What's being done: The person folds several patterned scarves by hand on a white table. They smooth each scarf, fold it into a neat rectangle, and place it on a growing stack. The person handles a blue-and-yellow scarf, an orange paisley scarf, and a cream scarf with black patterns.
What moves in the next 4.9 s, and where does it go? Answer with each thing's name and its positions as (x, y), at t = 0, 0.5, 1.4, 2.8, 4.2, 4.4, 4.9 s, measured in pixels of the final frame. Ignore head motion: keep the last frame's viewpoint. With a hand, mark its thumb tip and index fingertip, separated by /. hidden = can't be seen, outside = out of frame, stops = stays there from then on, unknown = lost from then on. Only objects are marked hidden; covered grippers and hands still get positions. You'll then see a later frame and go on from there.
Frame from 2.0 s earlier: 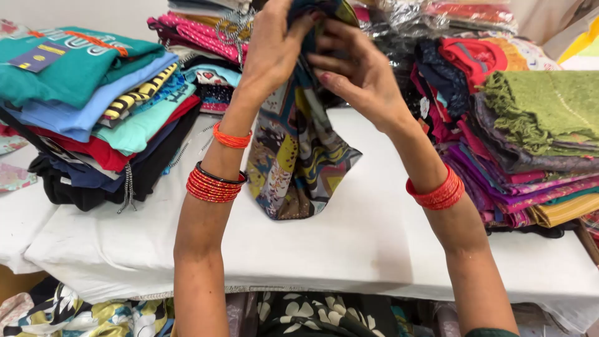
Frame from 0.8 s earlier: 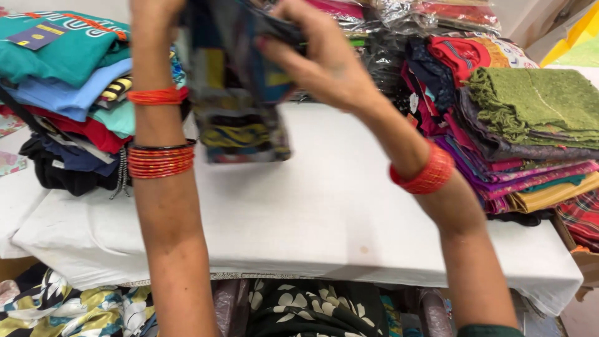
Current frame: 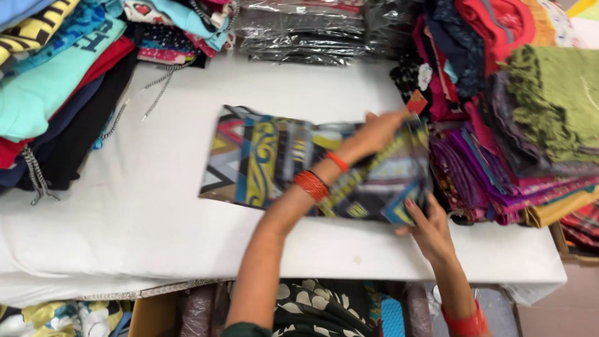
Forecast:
blue-and-yellow patterned scarf: (318, 167) (330, 180) (333, 172) (318, 169) (294, 182) stops
left hand: (389, 130)/(407, 115) (350, 136)/(371, 118) (256, 166)/(234, 125) (235, 147)/(224, 149) (297, 178)/(295, 146) (296, 164)/(287, 136) (273, 161)/(277, 144)
right hand: (408, 203)/(408, 190) (428, 222)/(450, 200) (420, 213)/(435, 194) (392, 206)/(436, 184) (387, 181)/(411, 161) (382, 200)/(409, 204) (375, 198)/(394, 206)

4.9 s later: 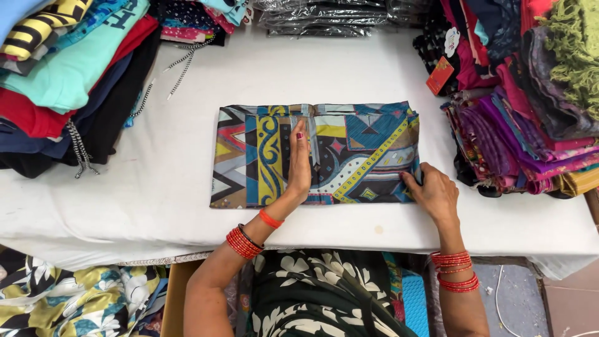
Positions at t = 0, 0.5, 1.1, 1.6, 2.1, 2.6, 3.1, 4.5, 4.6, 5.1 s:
blue-and-yellow patterned scarf: (316, 155) (319, 155) (339, 158) (298, 156) (293, 160) (288, 160) (282, 165) (344, 173) (349, 163) (341, 160)
left hand: (300, 137)/(302, 120) (303, 139)/(305, 125) (330, 183)/(340, 169) (306, 234)/(323, 216) (289, 253)/(306, 265) (322, 236)/(319, 201) (338, 225)/(330, 203) (267, 127)/(272, 128) (281, 118)/(281, 121) (309, 153)/(308, 118)
right hand: (402, 175)/(422, 182) (414, 165)/(411, 159) (424, 132)/(423, 119) (270, 166)/(264, 143) (275, 173)/(272, 142) (324, 127)/(331, 98) (317, 127)/(334, 109) (413, 121)/(402, 118) (401, 122)/(391, 119) (367, 147)/(389, 107)

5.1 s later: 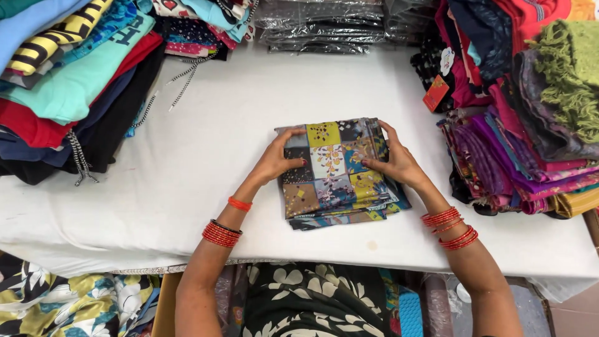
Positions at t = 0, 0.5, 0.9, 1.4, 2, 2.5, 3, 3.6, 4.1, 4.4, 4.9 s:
blue-and-yellow patterned scarf: (337, 173) (338, 161) (337, 160) (342, 161) (345, 144) (343, 150) (338, 153) (340, 154) (343, 157) (342, 158) (346, 160)
left hand: (305, 166)/(304, 131) (327, 161)/(318, 126) (347, 201)/(343, 167) (300, 127)/(296, 111) (298, 112)/(292, 103) (291, 141)/(297, 138) (285, 176)/(298, 162) (341, 171)/(338, 140) (319, 135)/(303, 107) (304, 151)/(290, 131) (307, 159)/(298, 135)
right hand: (362, 161)/(384, 122) (365, 145)/(377, 114) (351, 177)/(351, 146) (364, 119)/(361, 98) (369, 119)/(371, 106) (387, 147)/(383, 135) (395, 170)/(379, 158) (348, 158)/(353, 128) (367, 140)/(365, 120) (371, 142)/(386, 118) (362, 149)/(374, 119)

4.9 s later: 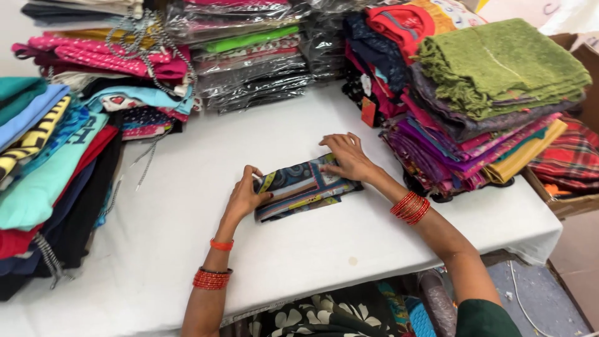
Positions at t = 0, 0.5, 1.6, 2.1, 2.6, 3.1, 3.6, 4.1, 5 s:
blue-and-yellow patterned scarf: (303, 187) (300, 190) (501, 50) (513, 31) (479, 48) (468, 39) stops
red plaid cloth: (566, 157) (566, 157) (566, 157) (566, 157) (566, 157) (566, 157) (578, 149) (551, 172) (572, 132)
left hand: (273, 196)/(259, 176) (273, 186)/(251, 163) (436, 51)/(435, 20) (486, 73)/(495, 43) (466, 82)/(465, 56) (426, 204)/(436, 201) (445, 245)/(464, 221) (429, 244)/(446, 242) (446, 235)/(461, 216)
right hand: (320, 173)/(322, 144) (283, 186)/(275, 179) (525, 39)/(555, 18) (508, 40)/(512, 12) (482, 58)/(486, 35) (556, 100)/(563, 92) (515, 126)/(512, 127) (462, 131)/(462, 120) (549, 164)/(550, 162)

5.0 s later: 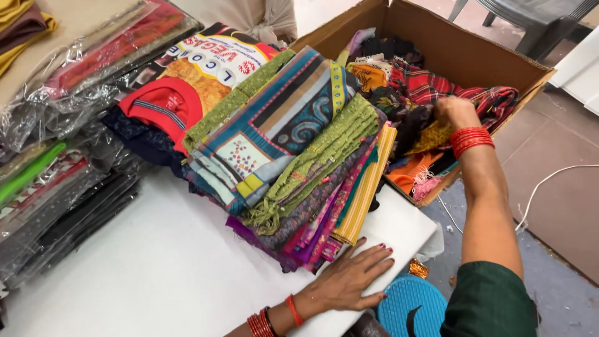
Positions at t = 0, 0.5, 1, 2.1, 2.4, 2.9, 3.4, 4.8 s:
orange and pink paisley scarf: (368, 75) (368, 75) (368, 75) (368, 75) (368, 75) (372, 76) (408, 66) outside
red plaid cloth: (449, 94) (456, 102) (433, 81) stops
black and yellow patterned cloth: (416, 129) (416, 129) (432, 123) (476, 99) (449, 114) stops
left hand: (385, 297)/(390, 260) (387, 294)/(392, 257) (389, 298)/(395, 260) (386, 289)/(391, 253) (389, 298)/(398, 261) (386, 278)/(395, 263) (391, 291)/(399, 258) (264, 309)/(284, 285)
right hand: (444, 117)/(444, 114) (416, 96)/(433, 83) (442, 113)/(446, 107) (430, 73)/(426, 58) (386, 77)/(382, 71) (366, 98)/(368, 95) (426, 68)/(425, 67) (309, 327)/(296, 310)

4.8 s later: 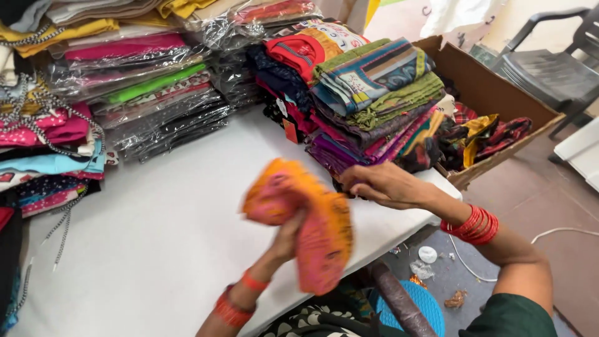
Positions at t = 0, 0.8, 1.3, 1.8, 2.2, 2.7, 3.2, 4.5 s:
orange and pink paisley scarf: (304, 220) (257, 221) (242, 222) (219, 204) (201, 204) (175, 212) (211, 225) (219, 193)
black and yellow patterned cloth: (463, 139) (485, 119) hidden hidden hidden hidden hidden hidden
left hand: (303, 210)/(319, 201) (243, 224)/(236, 198) (217, 220)/(191, 200) (205, 206)/(189, 188) (188, 211)/(174, 200) (219, 219)/(218, 217) (193, 207)/(168, 196) (241, 243)/(206, 221)
right hand: (354, 189)/(345, 182) (478, 117)/(483, 116) (327, 209)/(322, 205) (287, 154)/(283, 147) (274, 171)/(269, 166) (269, 188)/(262, 180) (273, 178)/(270, 167) (289, 139)/(293, 131)

